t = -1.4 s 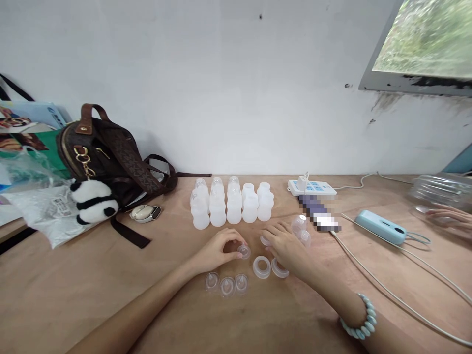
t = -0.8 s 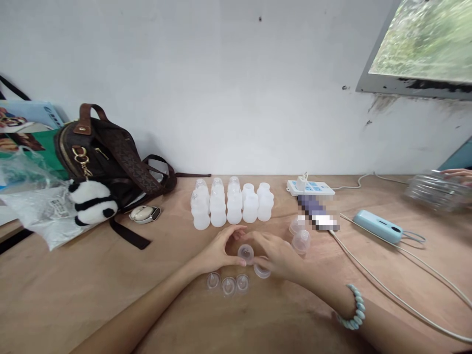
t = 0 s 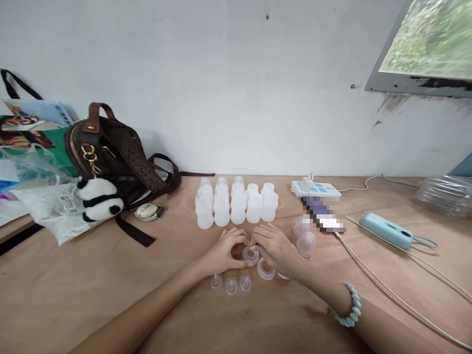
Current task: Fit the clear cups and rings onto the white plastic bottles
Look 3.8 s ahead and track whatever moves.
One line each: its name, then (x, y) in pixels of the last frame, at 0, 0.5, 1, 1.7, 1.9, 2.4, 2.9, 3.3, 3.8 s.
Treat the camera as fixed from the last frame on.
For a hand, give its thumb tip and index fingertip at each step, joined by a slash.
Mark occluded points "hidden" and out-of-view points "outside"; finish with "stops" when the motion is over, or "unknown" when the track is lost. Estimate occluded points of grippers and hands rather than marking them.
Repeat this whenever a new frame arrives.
clear silicone nipple: (251, 255) (251, 254) (251, 254) (262, 230) (271, 219) (267, 231) (274, 227) (272, 224) (272, 228)
translucent screw ring: (251, 257) (251, 256) (251, 256) (259, 231) (266, 219) (262, 231) (267, 229) (264, 226) (264, 230)
white plastic bottle: (254, 209) (254, 209) (251, 218) (234, 224) (236, 226) (236, 235) (241, 234) stops
left hand: (254, 267)/(250, 253) (253, 267)/(255, 240) (245, 238)/(240, 218) (227, 224)/(228, 219) (222, 219)/(229, 223) (227, 219)/(235, 229) (241, 239)/(240, 227) (239, 222)/(243, 231) (243, 226)/(242, 234)
right hand: (251, 244)/(254, 252) (261, 215)/(256, 213) (266, 208)/(265, 213) (254, 240)/(255, 229) (264, 227)/(263, 212) (262, 235)/(255, 224) (281, 210)/(259, 217) (263, 238)/(262, 216) (264, 241)/(261, 212)

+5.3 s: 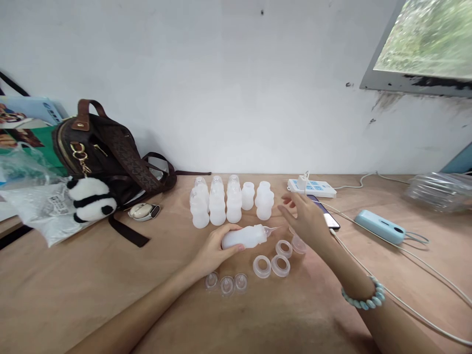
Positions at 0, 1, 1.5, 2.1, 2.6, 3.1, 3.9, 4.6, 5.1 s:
clear silicone nipple: (270, 231) (266, 221) (267, 221) (263, 221) (262, 210) hidden hidden hidden hidden
clear silicone nipple: (211, 281) (211, 281) (211, 281) (211, 281) (211, 281) (211, 281) (211, 280) (244, 247) (244, 247)
translucent screw ring: (261, 234) (257, 225) (258, 224) (254, 224) (256, 216) hidden hidden hidden hidden
translucent screw ring: (284, 249) (284, 249) (284, 249) (284, 249) (284, 249) (284, 249) (284, 249) (257, 236) (245, 247)
white plastic bottle: (242, 239) (234, 232) (231, 231) (233, 232) (245, 233) (246, 204) (250, 203) stops
clear plastic cup cap: hidden (266, 221) (268, 221) (263, 221) (262, 210) (250, 189) stops
left hand: (243, 245)/(243, 231) (236, 238)/(234, 227) (235, 235)/(233, 227) (238, 239)/(234, 226) (244, 243)/(247, 230) (237, 236)/(240, 231) (212, 301)/(215, 279) (251, 258)/(249, 238) (252, 259)/(249, 244)
right hand: (278, 208)/(280, 203) (265, 222)/(259, 213) (264, 227)/(261, 214) (261, 224)/(257, 213) (259, 215)/(260, 203) (251, 191)/(250, 184) (293, 239)/(280, 244) (261, 239)/(253, 230) (247, 243)/(246, 247)

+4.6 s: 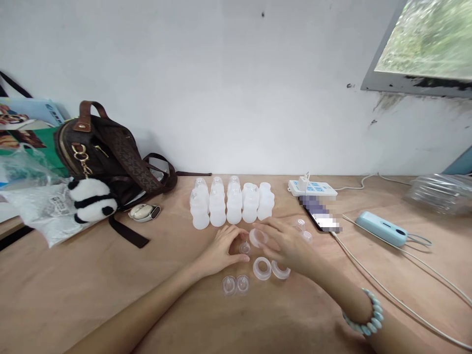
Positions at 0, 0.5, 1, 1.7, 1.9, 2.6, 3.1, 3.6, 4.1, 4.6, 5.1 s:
clear silicone nipple: (244, 248) (244, 249) (246, 250) (243, 245) (244, 247) (243, 247) (243, 247) (261, 226) (261, 229) (271, 231) (268, 235)
translucent screw ring: (257, 237) (245, 249) (246, 252) (243, 247) (244, 249) (243, 249) (243, 249) (258, 228) (256, 229) (263, 232) (260, 236)
white plastic bottle: (248, 190) (248, 190) (248, 190) (248, 190) (248, 187) (258, 145) (232, 226) (225, 222) (234, 233) (239, 236) (236, 240)
left hand: (251, 259)/(249, 239) (252, 260)/(249, 245) (254, 264)/(252, 250) (248, 253)/(253, 238) (251, 263)/(252, 238) (243, 246)/(235, 220) (226, 234)/(223, 220) (218, 220)/(222, 220) (226, 220)/(237, 230) (240, 246)/(238, 229) (232, 226)/(243, 237)
right hand: (261, 241)/(253, 231) (247, 244)/(246, 249) (254, 239)/(252, 249) (263, 172)/(262, 175) (246, 175)/(251, 177) (272, 140)/(272, 145) (250, 228)/(247, 227) (257, 236)/(257, 224) (263, 231)/(252, 230) (267, 215)/(259, 229) (260, 241)/(251, 226)

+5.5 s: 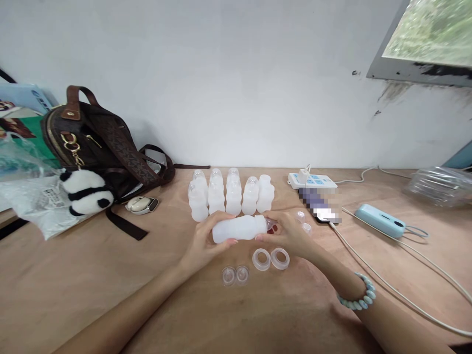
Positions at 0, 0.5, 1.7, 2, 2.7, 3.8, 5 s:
clear silicone nipple: (271, 224) (271, 226) (268, 215) (264, 219) hidden hidden hidden
clear silicone nipple: (229, 275) (229, 275) (229, 275) (229, 275) (229, 275) (229, 275) (238, 238)
translucent screw ring: (262, 226) (262, 228) (257, 218) (253, 221) hidden hidden hidden
translucent screw ring: (261, 259) (261, 259) (261, 259) (261, 259) (261, 259) (261, 259) (254, 230)
white plastic bottle: (235, 229) (238, 235) (233, 227) (231, 229) (252, 219) (249, 198) (249, 198)
clear plastic cup cap: (299, 217) (299, 217) (267, 216) (264, 219) (259, 203) (251, 181) (251, 181)
left hand: (237, 238)/(235, 221) (234, 246)/(240, 236) (231, 233)/(228, 220) (230, 234)/(226, 222) (246, 239)/(242, 232) (246, 241)/(249, 223) (242, 245)/(237, 239)
right hand: (252, 236)/(262, 234) (254, 233)/(263, 241) (270, 219)/(264, 211) (265, 222)/(261, 214) (253, 219)/(258, 209) (252, 226)/(245, 216) (257, 237)/(255, 229)

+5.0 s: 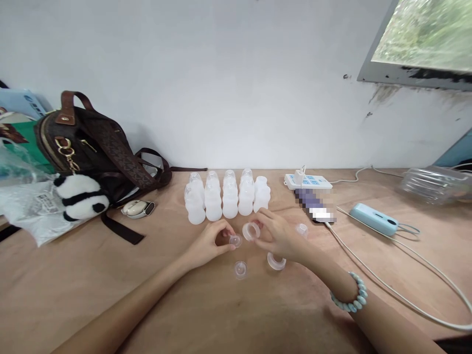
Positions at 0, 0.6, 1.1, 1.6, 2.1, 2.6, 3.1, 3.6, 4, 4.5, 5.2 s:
clear silicone nipple: (235, 240) (244, 244) (245, 248) (246, 243) (244, 244) (244, 244) (265, 214) (259, 227) (270, 224) (265, 227) (268, 221)
translucent screw ring: (251, 231) (245, 245) (245, 250) (246, 245) (244, 246) (244, 246) (260, 215) (253, 227) (262, 226) (258, 229) (260, 225)
white plastic bottle: (262, 199) (262, 199) (262, 199) (262, 199) (265, 198) (231, 216) (228, 220) (229, 228) (238, 234) stops
left hand: (239, 247)/(234, 241) (249, 257)/(245, 235) (251, 260)/(246, 249) (246, 251)/(254, 234) (240, 240)/(241, 215) (226, 228)/(225, 215) (215, 218)/(221, 220) (215, 219)/(225, 230) (232, 244)/(231, 227) (233, 244)/(230, 231) (231, 248)/(229, 231)
right hand: (254, 239)/(251, 231) (243, 241)/(242, 240) (244, 236)/(246, 243) (264, 206)/(258, 206) (281, 196)/(279, 200) (246, 237)/(249, 223) (258, 222)/(255, 208) (257, 230)/(245, 221) (268, 207)/(256, 211) (254, 224)/(255, 225) (269, 209)/(271, 213)

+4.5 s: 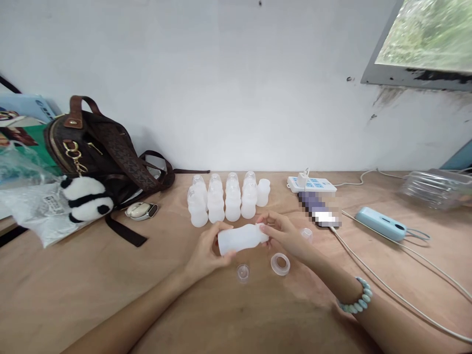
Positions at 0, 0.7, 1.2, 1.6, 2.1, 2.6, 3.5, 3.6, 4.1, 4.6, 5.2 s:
clear silicone nipple: (268, 230) (272, 224) (268, 224) (260, 218) (265, 228) (275, 211) hidden hidden hidden hidden hidden
clear silicone nipple: (243, 272) (243, 272) (243, 272) (243, 272) (243, 272) (243, 272) (243, 272) (243, 272) (248, 258) stops
translucent screw ring: (262, 232) (263, 228) (259, 227) (252, 220) (255, 231) (266, 218) hidden hidden hidden hidden hidden
translucent screw ring: (280, 264) (280, 264) (280, 264) (280, 264) (280, 264) (280, 264) (280, 264) (280, 264) (266, 240) (249, 258) (249, 261)
white plastic bottle: (238, 239) (239, 239) (238, 235) (229, 225) (229, 235) (245, 231) (262, 204) stops
clear plastic cup cap: (305, 234) (301, 235) (300, 235) (272, 217) (265, 229) (274, 211) (266, 188) stops
left hand: (236, 248)/(233, 234) (234, 252)/(232, 234) (233, 244)/(231, 228) (222, 228)/(223, 219) (224, 241)/(221, 225) (240, 246)/(238, 225) (240, 239)/(244, 232) (243, 245)/(247, 243) (256, 277)/(254, 249) (255, 279)/(252, 243) (256, 275)/(254, 257)
right hand: (257, 228)/(259, 228) (273, 212)/(274, 216) (302, 230)/(308, 229) (276, 223)/(276, 212) (262, 241)/(263, 226) (255, 239)/(257, 214) (269, 214)/(268, 210) (272, 218)/(272, 216) (268, 247)/(265, 245) (250, 262)/(247, 248) (246, 249)/(253, 256)

